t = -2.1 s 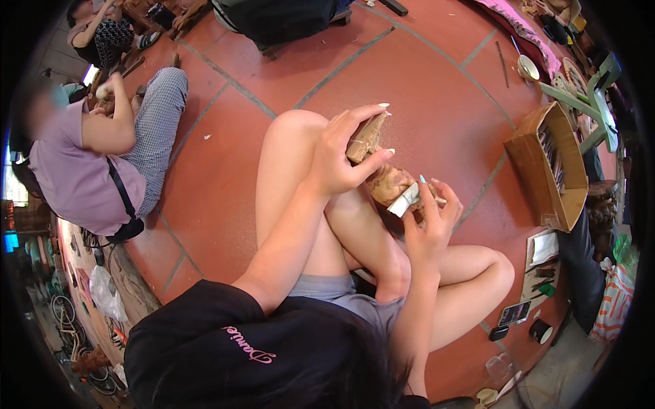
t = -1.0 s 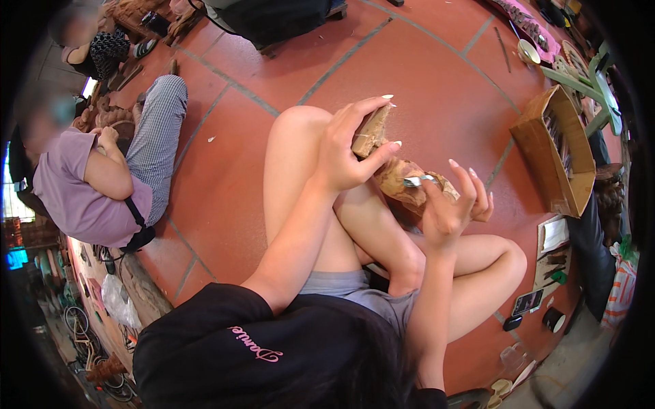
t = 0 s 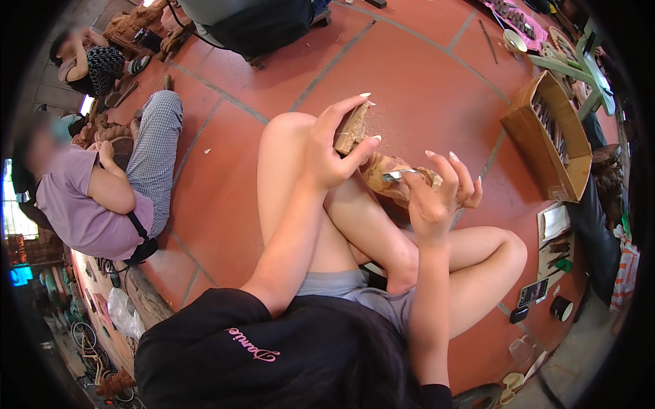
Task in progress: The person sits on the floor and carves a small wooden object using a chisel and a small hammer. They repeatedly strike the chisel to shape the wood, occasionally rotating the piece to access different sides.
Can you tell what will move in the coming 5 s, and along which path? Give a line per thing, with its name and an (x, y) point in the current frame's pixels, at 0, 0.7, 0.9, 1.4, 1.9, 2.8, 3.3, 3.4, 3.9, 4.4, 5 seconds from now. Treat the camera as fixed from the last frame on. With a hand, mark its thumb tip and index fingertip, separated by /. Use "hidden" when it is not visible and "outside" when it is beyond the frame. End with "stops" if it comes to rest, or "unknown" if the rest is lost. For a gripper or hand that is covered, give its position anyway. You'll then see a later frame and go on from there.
carved wooden figurine: (386, 174) (389, 173) (389, 173) (392, 176) (399, 183) (400, 183) (391, 181) (388, 180) (388, 179) (388, 180) (398, 179)
folded piece of sandpaper: (396, 176) (406, 172) (403, 173) (410, 171) (438, 171) (406, 165) (389, 157) (389, 155) (392, 152) (385, 163) (426, 160)
left hand: (375, 141)/(364, 99) (379, 139)/(369, 96) (380, 141)/(370, 97) (377, 133)/(366, 92) (373, 152)/(373, 97) (373, 181)/(377, 105) (373, 171)/(373, 106) (374, 169)/(374, 106) (377, 164)/(376, 103) (380, 157)/(379, 100) (379, 161)/(385, 110)
right hand: (417, 178)/(411, 180) (425, 177)/(420, 176) (424, 179)/(420, 178) (426, 178)/(422, 175) (439, 175)/(441, 169) (409, 162)/(411, 171) (389, 155)/(395, 166) (389, 153)/(395, 162) (391, 149)/(396, 157) (390, 151)/(394, 161) (430, 158)/(425, 170)

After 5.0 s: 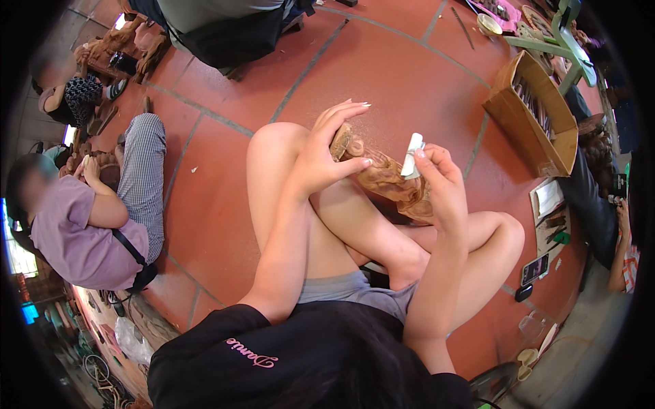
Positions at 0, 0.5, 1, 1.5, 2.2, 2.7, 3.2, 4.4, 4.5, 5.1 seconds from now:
carved wooden figurine: (387, 178) (388, 177) (378, 170) (377, 164) (397, 180) (396, 180) (387, 174) (405, 178) (404, 178) (405, 184)
folded piece of sandpaper: (412, 155) (436, 161) (488, 181) (472, 146) (467, 161) (469, 166) (469, 165) (375, 163) (373, 163) (365, 166)
left hand: (367, 162)/(367, 110) (357, 148)/(353, 108) (350, 133)/(333, 108) (345, 133)/(326, 104) (358, 146)/(342, 111) (356, 145)/(341, 110) (350, 140)/(336, 107) (351, 137)/(336, 102) (350, 139)/(334, 102) (356, 155)/(345, 114)
right hand: (417, 153)/(413, 165) (445, 163)/(431, 158) (496, 191)/(479, 173) (479, 151)/(472, 137) (470, 161)/(471, 156) (474, 165)/(472, 161) (479, 164)/(473, 155) (360, 180)/(382, 156) (358, 180)/(382, 154) (355, 180)/(400, 148)

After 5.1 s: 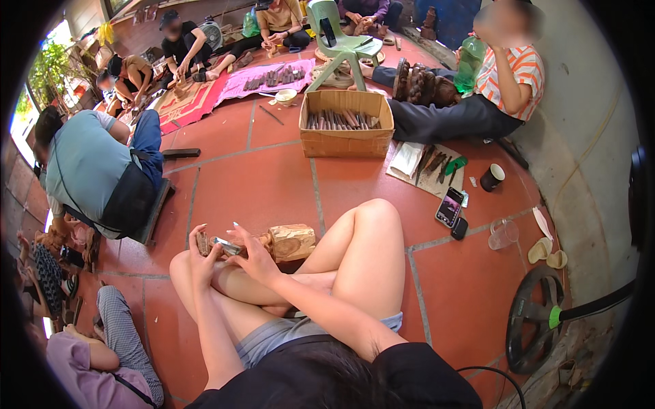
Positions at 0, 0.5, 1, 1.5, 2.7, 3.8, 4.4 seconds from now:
carved wooden figurine: (266, 243) (267, 244) (269, 245) (268, 250) (255, 253) stops
left hand: (221, 244)/(205, 226) (223, 253)/(211, 245) (222, 247)/(214, 245) (229, 244)/(220, 243) (233, 244)/(219, 239) (234, 250)/(220, 243) (229, 247)/(217, 246)
right hand: (231, 259)/(236, 223) (230, 259)/(234, 222) (230, 261)/(231, 230) (236, 248)/(235, 237) (240, 239)/(237, 227) (247, 236)/(246, 233) (239, 246)/(237, 239)

